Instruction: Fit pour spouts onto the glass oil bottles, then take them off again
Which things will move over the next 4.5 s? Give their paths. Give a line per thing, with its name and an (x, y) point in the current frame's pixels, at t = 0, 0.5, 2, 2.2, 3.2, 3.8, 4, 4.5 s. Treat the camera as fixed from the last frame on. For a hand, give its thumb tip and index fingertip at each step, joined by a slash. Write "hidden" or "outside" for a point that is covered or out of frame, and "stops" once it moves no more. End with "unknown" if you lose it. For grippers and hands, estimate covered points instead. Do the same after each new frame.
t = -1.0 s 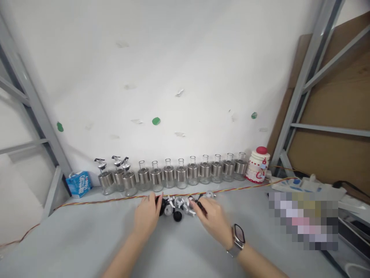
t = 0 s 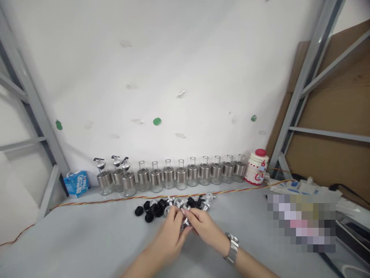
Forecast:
silver and black pour spout: (185, 220) (182, 210) (179, 219) (181, 221) (200, 199) hidden hidden hidden
left hand: (188, 226)/(190, 218) (180, 209)/(182, 220) (185, 229)/(184, 211) (186, 229)/(187, 226) (168, 206)/(159, 192) (131, 185)/(124, 182) (132, 180)/(118, 177) (134, 181)/(123, 178)
right hand: (184, 210)/(188, 225) (188, 210)/(190, 215) (182, 226)/(178, 208) (182, 221)/(179, 210) (197, 195)/(196, 192) (191, 207)/(187, 203) (189, 212)/(184, 206) (185, 217)/(187, 228)

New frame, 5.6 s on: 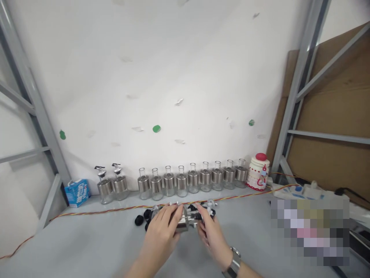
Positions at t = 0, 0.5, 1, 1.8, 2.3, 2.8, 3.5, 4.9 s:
glass oil bottle with steel sleeve: (173, 220) (166, 213) (168, 212) (160, 209) (164, 211) (162, 210) (162, 206) hidden
silver and black pour spout: (198, 217) (196, 215) (198, 212) (191, 215) (194, 218) (193, 222) (192, 219) (189, 226)
left hand: (171, 224)/(183, 207) (167, 217)/(181, 205) (167, 218)/(177, 202) (162, 213)/(176, 205) (162, 210)/(175, 203) (162, 211)/(175, 204) (163, 207)/(174, 199) unknown
right hand: (197, 205)/(201, 222) (195, 206)/(195, 220) (192, 217)/(190, 207) (187, 219)/(186, 214) (189, 224)/(187, 210) (188, 226)/(186, 215) (190, 221)/(185, 207) (187, 216)/(182, 227)

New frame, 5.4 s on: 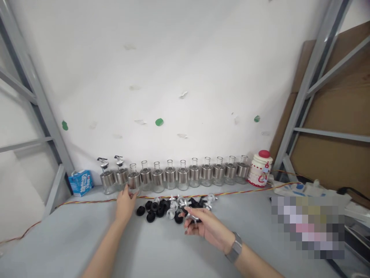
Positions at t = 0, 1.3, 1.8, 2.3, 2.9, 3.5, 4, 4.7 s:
silver and black pour spout: (191, 216) (184, 206) (183, 206) (181, 220) (182, 225) (193, 210) (181, 208) (185, 217)
left hand: (136, 191)/(128, 183) (181, 209)/(183, 205) (177, 201)/(179, 208) (183, 207)/(180, 224) (184, 207)/(180, 224) (164, 191)/(165, 208) (185, 217)/(183, 207) (184, 220)/(184, 221)
right hand: (188, 207)/(182, 216) (195, 197)/(182, 208) (186, 211)/(183, 202) (182, 227)/(186, 232) (183, 228)/(195, 233) (189, 212)/(193, 220) (191, 210)/(187, 194) (194, 205)/(190, 219)

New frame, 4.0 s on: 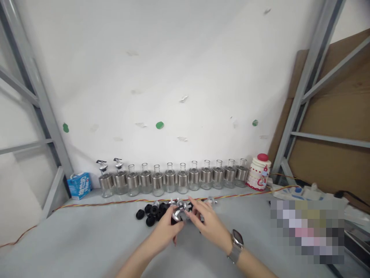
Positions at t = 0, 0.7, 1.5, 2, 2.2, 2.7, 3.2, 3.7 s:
silver and black pour spout: (182, 212) (185, 220) (186, 219) (185, 215) (185, 216) (185, 218) (184, 219) (184, 215)
left hand: (185, 221)/(183, 210) (184, 224)/(184, 225) (190, 231)/(188, 206) (183, 218)/(180, 213) (184, 219)/(182, 220) (181, 213)/(184, 221) (180, 205)/(181, 224) (181, 212)/(183, 220)
right hand: (191, 213)/(187, 198) (195, 208)/(190, 223) (188, 207)/(193, 223) (188, 207)/(193, 226) (187, 207)/(193, 227) (189, 207)/(191, 225) (186, 224)/(187, 227) (188, 209)/(189, 224)

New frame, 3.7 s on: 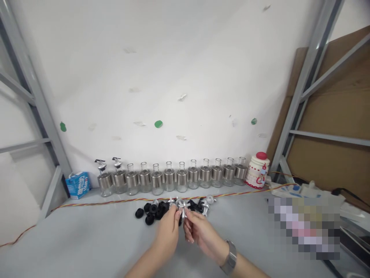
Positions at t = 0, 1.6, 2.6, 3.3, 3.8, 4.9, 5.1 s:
glass oil bottle with steel sleeve: (120, 181) (120, 181) (116, 181) (169, 214) (173, 211) (156, 204) (156, 204)
silver and black pour spout: (183, 214) (194, 211) hidden hidden hidden hidden hidden
silver and black pour spout: (117, 162) (117, 162) (112, 166) (154, 176) (179, 186) (195, 218) (194, 218)
left hand: (180, 211)/(182, 219) (127, 187)/(121, 183) (122, 174)/(118, 171) (156, 188)/(150, 174) (178, 216)/(172, 197) (155, 205)/(170, 196) (156, 204)/(170, 195)
right hand: (187, 207)/(188, 222) (197, 213)/(189, 204) (192, 217)/(184, 209) (180, 238)/(176, 209) (182, 228)/(179, 208) (186, 223)/(188, 206) (186, 222)/(188, 205)

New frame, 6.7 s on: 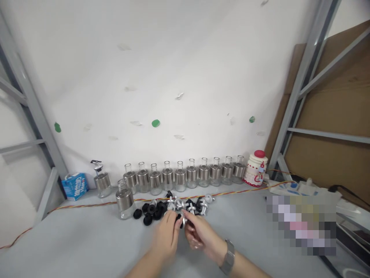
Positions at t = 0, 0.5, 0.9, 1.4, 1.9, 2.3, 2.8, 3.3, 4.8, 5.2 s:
silver and black pour spout: (183, 221) (179, 224) (181, 219) (179, 216) (198, 209) (192, 210) (182, 220) (180, 218) (179, 219) (177, 221)
left hand: (179, 221)/(182, 223) (177, 212)/(176, 225) (170, 214)/(172, 220) (173, 210)/(174, 219) (158, 199)/(156, 215) (165, 206)/(159, 197) (181, 227)/(180, 211) (179, 226)/(180, 213) (174, 210)/(180, 217) (174, 210)/(176, 233)
right hand: (185, 207)/(191, 230) (180, 220)/(182, 231) (179, 218)/(175, 219) (182, 215)/(185, 228) (194, 209)/(197, 217) (189, 200)/(194, 219) (189, 202)/(190, 223) (183, 210)/(185, 219) (177, 231)/(181, 233) (178, 235)/(178, 214)

